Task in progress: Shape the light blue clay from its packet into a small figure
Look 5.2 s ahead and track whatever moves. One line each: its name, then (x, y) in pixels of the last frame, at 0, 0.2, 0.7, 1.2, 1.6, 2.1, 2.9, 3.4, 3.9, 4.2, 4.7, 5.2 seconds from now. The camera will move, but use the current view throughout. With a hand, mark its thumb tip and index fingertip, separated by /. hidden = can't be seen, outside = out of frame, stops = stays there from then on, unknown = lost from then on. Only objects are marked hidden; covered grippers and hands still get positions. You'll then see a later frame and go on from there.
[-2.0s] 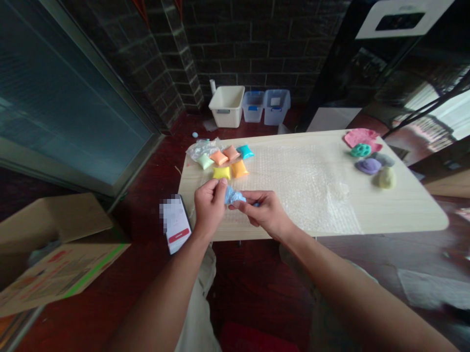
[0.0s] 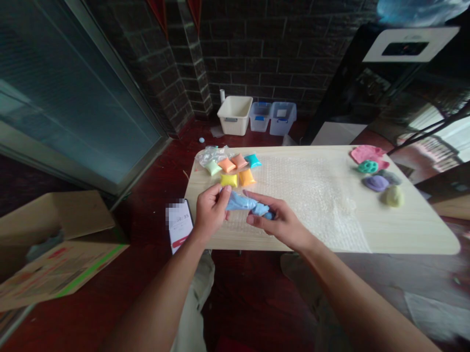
clear plastic packet of light blue clay: (239, 201) (236, 207) (235, 204) (233, 204) (230, 209) (216, 230) (250, 221) (277, 231) (292, 201) (297, 199) (299, 202) (300, 192)
lump of light blue clay: (263, 211) (259, 216) (256, 218) (253, 222) (246, 221) (234, 239) (261, 231) (275, 237) (304, 225) (315, 222) stops
left hand: (230, 187)/(224, 204) (232, 190)/(227, 208) (228, 189)/(227, 207) (223, 190)/(228, 208) (224, 197)/(230, 203) (213, 215)/(215, 228) (261, 211)/(260, 222) (290, 217)/(291, 227) (299, 182)/(288, 189) (301, 186)/(288, 192) (302, 187)/(288, 195) (296, 191)/(281, 195)
right hand: (247, 221)/(242, 199) (244, 230)/(237, 210) (239, 224)/(230, 206) (233, 232)/(226, 201) (233, 221)/(223, 205) (216, 245)/(204, 223) (251, 236)/(242, 217) (267, 248)/(263, 231) (290, 232)/(280, 199) (303, 237)/(288, 213) (306, 235)/(295, 218) (307, 226)/(300, 214)

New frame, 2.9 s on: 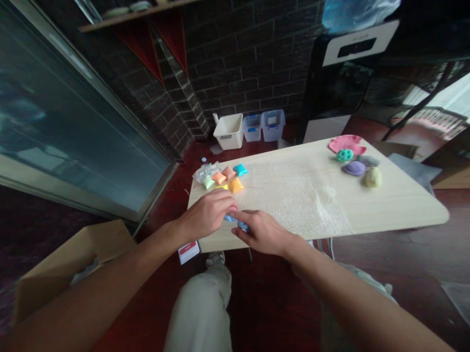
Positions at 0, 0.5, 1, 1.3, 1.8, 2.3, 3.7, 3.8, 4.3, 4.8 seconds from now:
clear plastic packet of light blue clay: (230, 218) (259, 225) (260, 197) (261, 194) (262, 196) (259, 188) (212, 206) (211, 207) (212, 204) (214, 204)
lump of light blue clay: (243, 226) (262, 231) (274, 215) (278, 210) (278, 210) (275, 207) (231, 220) (228, 219) (226, 213) (229, 211)
left hand: (233, 208)/(236, 217) (265, 211)/(268, 219) (260, 180)/(257, 188) (261, 183)/(256, 190) (262, 184)/(256, 192) (254, 187)/(248, 193) (208, 201)/(210, 207) (207, 197)/(208, 204) (209, 191)/(209, 200) (208, 194)/(211, 205)
right hand: (234, 231)/(226, 217) (254, 241)/(251, 228) (260, 222)/(252, 197) (264, 222)/(256, 206) (263, 219)/(261, 209) (261, 212)/(263, 205) (223, 218)/(219, 216) (221, 219)/(217, 217) (226, 218)/(219, 210) (223, 222)/(218, 208)

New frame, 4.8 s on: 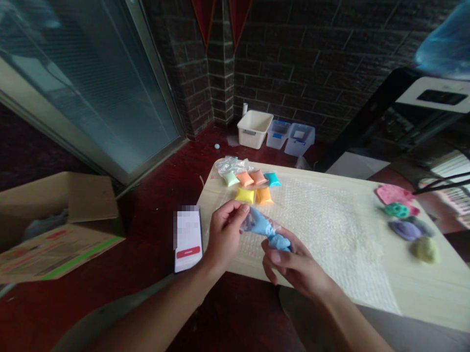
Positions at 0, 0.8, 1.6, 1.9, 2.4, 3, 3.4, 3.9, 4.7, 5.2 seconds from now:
clear plastic packet of light blue clay: (256, 222) (249, 229) (251, 240) (241, 236) (235, 223) (234, 215) (236, 204) (269, 205) (283, 213) (279, 215)
lump of light blue clay: (279, 242) (275, 252) (271, 262) (259, 262) (267, 247) (264, 252) (288, 242) (294, 228) (307, 238) hidden
left hand: (252, 204)/(249, 219) (247, 205)/(245, 220) (251, 214)/(246, 231) (237, 211)/(235, 226) (226, 200)/(225, 214) (225, 193)/(224, 207) (229, 186)/(223, 196) (263, 192)/(259, 198) (279, 197)/(274, 204) (279, 202)/(275, 207)
right hand: (269, 256)/(260, 229) (271, 275)/(258, 234) (258, 286)/(246, 258) (252, 281)/(243, 257) (250, 251)/(252, 241) (254, 237)/(254, 251) (288, 219)/(270, 217) (287, 235)/(285, 217) (295, 225)/(293, 220) (282, 221)/(276, 217)

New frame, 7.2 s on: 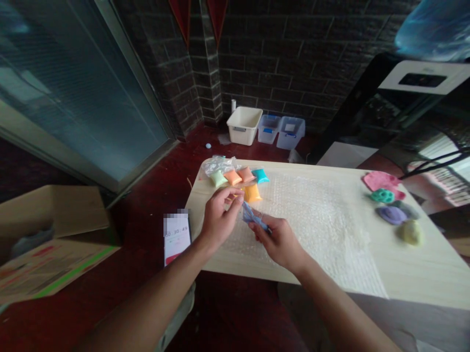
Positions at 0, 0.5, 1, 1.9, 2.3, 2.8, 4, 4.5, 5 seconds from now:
clear plastic packet of light blue clay: (250, 214) (257, 223) (249, 226) (235, 218) (237, 208) (241, 210) (241, 212) (248, 214) (245, 213)
left hand: (246, 198)/(248, 198) (261, 217)/(266, 214) (253, 212)/(256, 222) (232, 200)/(233, 200) (231, 195)/(232, 206) (234, 199)/(235, 209) (232, 199)/(230, 211) (237, 203)/(234, 217) (237, 202)/(234, 217)
right hand: (252, 224)/(251, 234) (254, 228)/(249, 225) (237, 236)/(231, 219) (226, 229)/(218, 217) (244, 215)/(238, 210) (252, 218)/(248, 207) (248, 217)/(243, 211) (257, 204)/(248, 208) (256, 204)/(243, 206)

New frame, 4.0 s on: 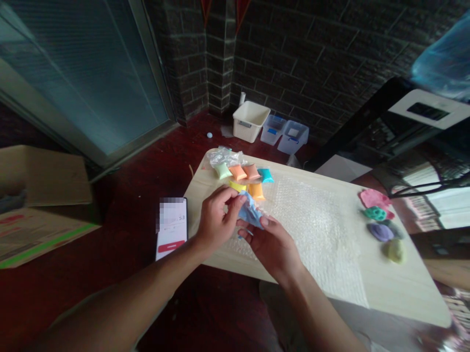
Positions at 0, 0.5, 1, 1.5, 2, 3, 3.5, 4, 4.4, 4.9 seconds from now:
clear plastic packet of light blue clay: (250, 210) (256, 213) (256, 212) (250, 208) (258, 218) (257, 212) (251, 214) (251, 215) (246, 215) (250, 215)
left hand: (242, 195)/(238, 207) (247, 200)/(242, 214) (248, 200)/(243, 214) (243, 197)/(237, 211) (251, 208)/(244, 222) (246, 200)/(240, 213) (244, 199)/(245, 213) (246, 200)/(248, 209) (243, 198)/(241, 205) (249, 196)/(245, 209)
right hand: (259, 217)/(252, 209) (267, 204)/(257, 206) (268, 204)/(253, 204) (265, 212)/(256, 209) (265, 220)/(265, 216) (277, 223)/(271, 219) (245, 230)/(243, 214) (250, 227)/(245, 224) (245, 236)/(245, 234) (261, 227)/(254, 225)

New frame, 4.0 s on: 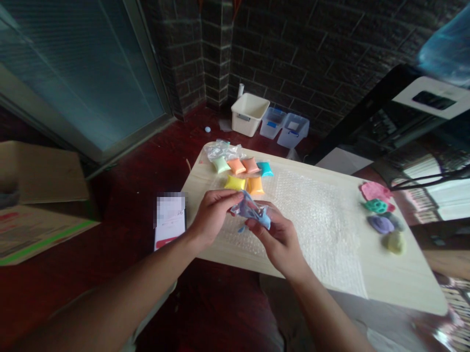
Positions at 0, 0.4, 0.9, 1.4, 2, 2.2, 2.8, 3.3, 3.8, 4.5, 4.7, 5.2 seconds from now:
clear plastic packet of light blue clay: (250, 209) (245, 209) (249, 209) (248, 207) (249, 206) (246, 206) (227, 181) (213, 169) (249, 192) (268, 199) (259, 192) (252, 186)
left hand: (245, 194)/(247, 203) (242, 192)/(240, 199) (248, 190)/(243, 203) (246, 188)/(241, 197) (245, 186)/(240, 197) (243, 184)/(237, 195) (221, 167)/(218, 174) (205, 150)/(201, 158) (245, 172)/(243, 178) (263, 186)/(259, 188) (254, 180)/(251, 180) (244, 176)/(242, 176)
right hand: (249, 221)/(243, 219) (244, 231)/(244, 229) (261, 222)/(253, 219) (253, 223)/(255, 226) (258, 223)/(250, 217) (253, 229)/(251, 234) (270, 219)/(274, 211) (262, 226)/(254, 223) (271, 218)/(263, 220) (270, 226)/(263, 228) (279, 225)/(271, 227) (304, 219)/(281, 210)

